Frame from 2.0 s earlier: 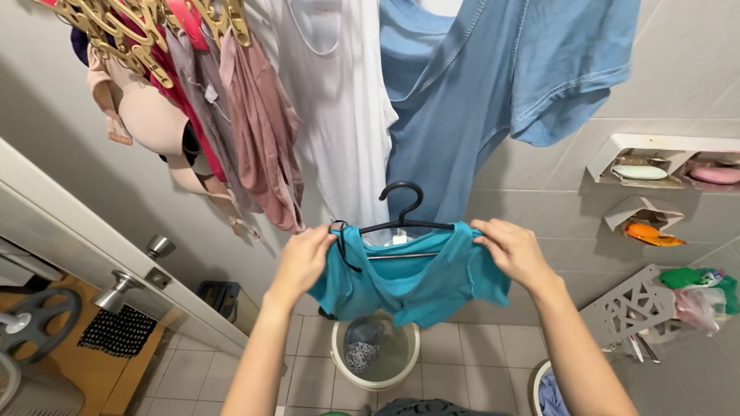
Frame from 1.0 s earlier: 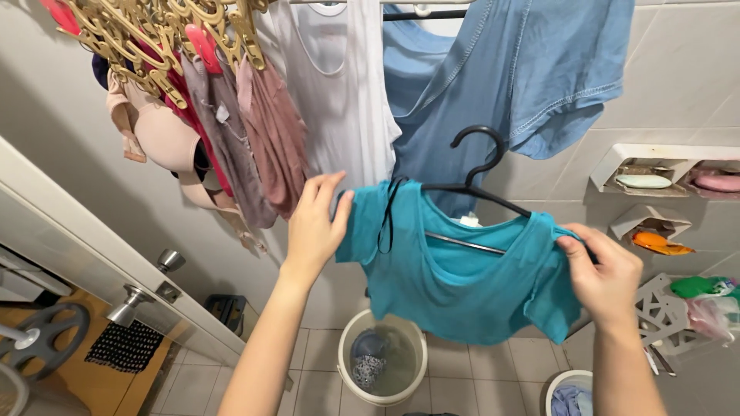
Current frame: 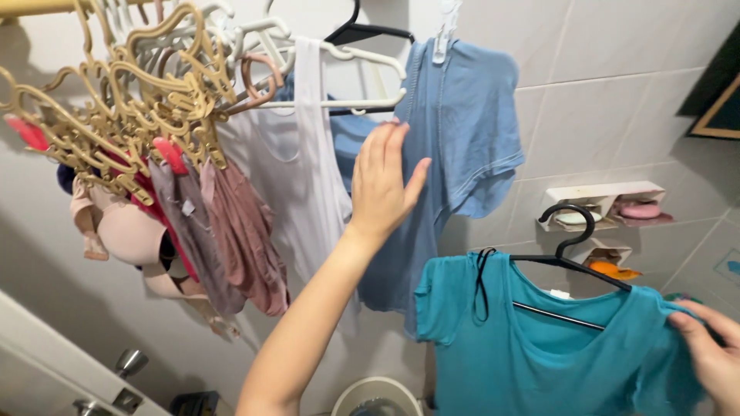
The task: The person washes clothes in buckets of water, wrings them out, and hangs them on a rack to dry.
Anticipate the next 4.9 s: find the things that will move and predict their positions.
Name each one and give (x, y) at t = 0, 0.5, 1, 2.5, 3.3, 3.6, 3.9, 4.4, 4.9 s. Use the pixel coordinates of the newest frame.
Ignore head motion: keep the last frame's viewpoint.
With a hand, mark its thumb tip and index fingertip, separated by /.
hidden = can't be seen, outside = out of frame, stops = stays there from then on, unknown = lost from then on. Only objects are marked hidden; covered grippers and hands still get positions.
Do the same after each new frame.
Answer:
teal T-shirt on black hanger: (555, 352) (567, 238) (448, 166) (446, 294) stops
light blue T-shirt on hanger: (434, 185) (395, 163) (358, 171) (413, 289) stops
white tank top on hanger: (295, 185) (298, 175) (263, 162) (360, 242) stops
left hand: (425, 161)/(409, 128) (366, 108)/(356, 88) (350, 121)/(320, 91) outside outside outside outside (349, 415)/outside (338, 415)/outside
right hand: (673, 314)/(672, 308) (687, 181)/(690, 181) (487, 17)/(492, 14) outside outside outside outside (366, 403)/(356, 410) (358, 399)/(355, 410)

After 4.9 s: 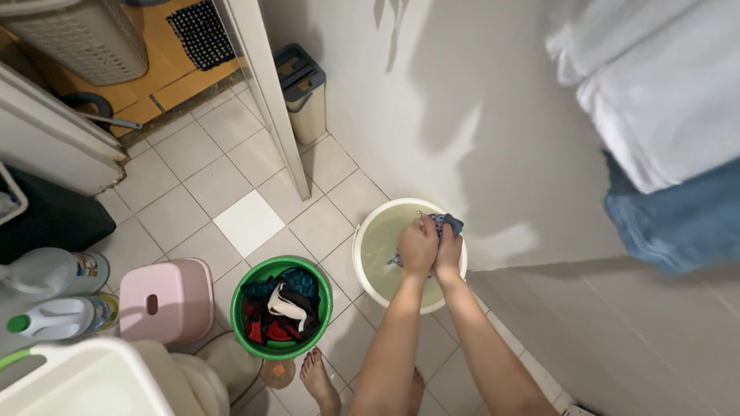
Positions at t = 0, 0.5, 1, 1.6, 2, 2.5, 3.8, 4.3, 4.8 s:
blue floral bra: (437, 231) (395, 256) (393, 252) (419, 215) (435, 211) (451, 205) (429, 208) (455, 186) (439, 235)
left hand: (427, 215)/(429, 228) (392, 251)/(379, 243) (393, 244)/(378, 242) (416, 203)/(416, 211) (434, 196)/(433, 207) (449, 190)/(446, 206) (491, 246)/(467, 208) (391, 103)/(401, 82) (389, 21)/(414, 79)
right hand: (445, 225)/(433, 229) (404, 258)/(405, 255) (409, 243)/(391, 246) (431, 203)/(424, 210) (451, 201)/(440, 210) (472, 194)/(456, 203) (465, 179)/(447, 178) (522, 182)/(488, 141) (503, 239)/(469, 216)

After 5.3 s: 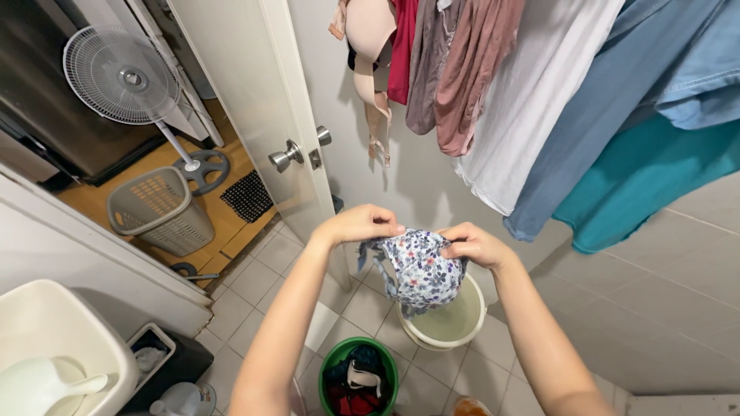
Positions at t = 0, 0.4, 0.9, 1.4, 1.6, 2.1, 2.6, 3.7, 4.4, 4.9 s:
blue floral bra: (421, 268) (400, 205) (339, 101) (342, 38) (338, 56) (325, 52) (312, 56) (305, 66) (303, 31) (317, 27)
white door with metal knobs: (280, 127) (280, 127) (280, 127) (280, 127) (280, 127) outside (136, 9) (289, 270) stops
left hand: (399, 231)/(389, 238) (399, 133)/(374, 136) outside outside outside outside outside outside outside outside
right hand: (447, 255)/(430, 246) (413, 212)/(408, 193) (358, 52)/(358, 28) outside outside outside outside outside outside outside

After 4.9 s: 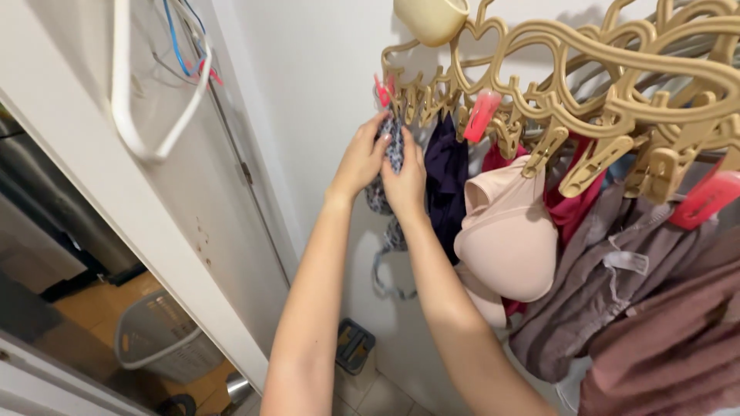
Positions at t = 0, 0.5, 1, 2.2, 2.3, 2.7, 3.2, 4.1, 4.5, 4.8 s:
blue floral bra: (387, 185) (425, 194) stops
left hand: (388, 138)/(386, 115) (372, 383)/(372, 351) outside outside outside outside outside outside outside outside
right hand: (385, 156)/(403, 128) (400, 362)/(394, 350) outside outside outside outside outside outside outside outside

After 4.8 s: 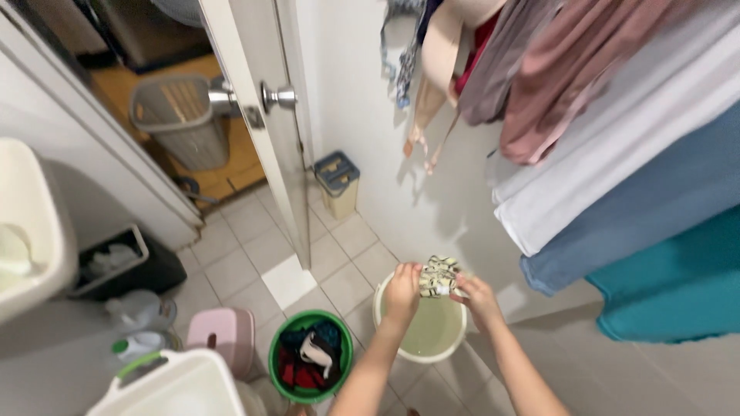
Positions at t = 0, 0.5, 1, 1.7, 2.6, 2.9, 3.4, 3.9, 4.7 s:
pale green patterned underwear: (437, 276) (428, 285) (412, 299) (452, 283) (618, 55) (515, 68) (486, 173) (434, 226) (429, 22)
left hand: (416, 267)/(416, 269) (404, 276)/(399, 268) (431, 277)/(440, 265) (431, 251)/(429, 250) outside outside (542, 56)/(514, 47) (389, 202)/(389, 190) outside
right hand: (461, 277)/(453, 274) (486, 259)/(486, 270) (467, 279)/(456, 272) (511, 255)/(507, 253) outside outside (515, 111)/(513, 104) (494, 146)/(486, 147) outside

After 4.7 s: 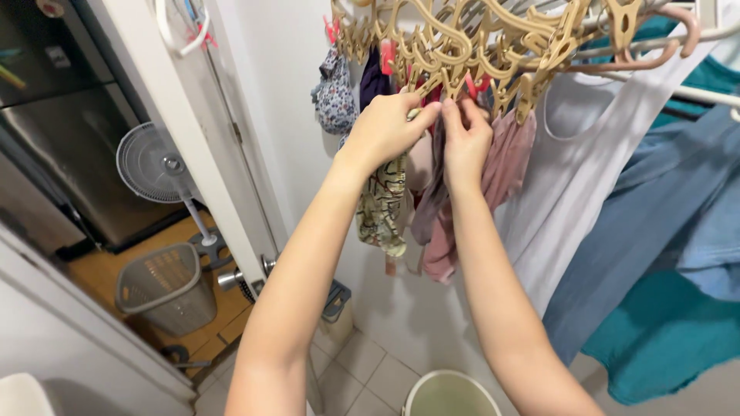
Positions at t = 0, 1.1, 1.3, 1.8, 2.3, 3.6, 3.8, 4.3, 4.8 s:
pale green patterned underwear: (384, 202) (391, 165) (400, 165) (442, 170) (442, 170) hidden hidden hidden hidden
left hand: (440, 102)/(423, 109) (423, 84)/(421, 73) (440, 79)/(438, 64) (421, 228)/(404, 187) (399, 354)/(419, 318) outside outside outside outside
right hand: (449, 108)/(453, 100) (461, 85)/(450, 85) (459, 88)/(448, 88) (450, 226)/(454, 196) (429, 360)/(427, 349) outside outside outside outside

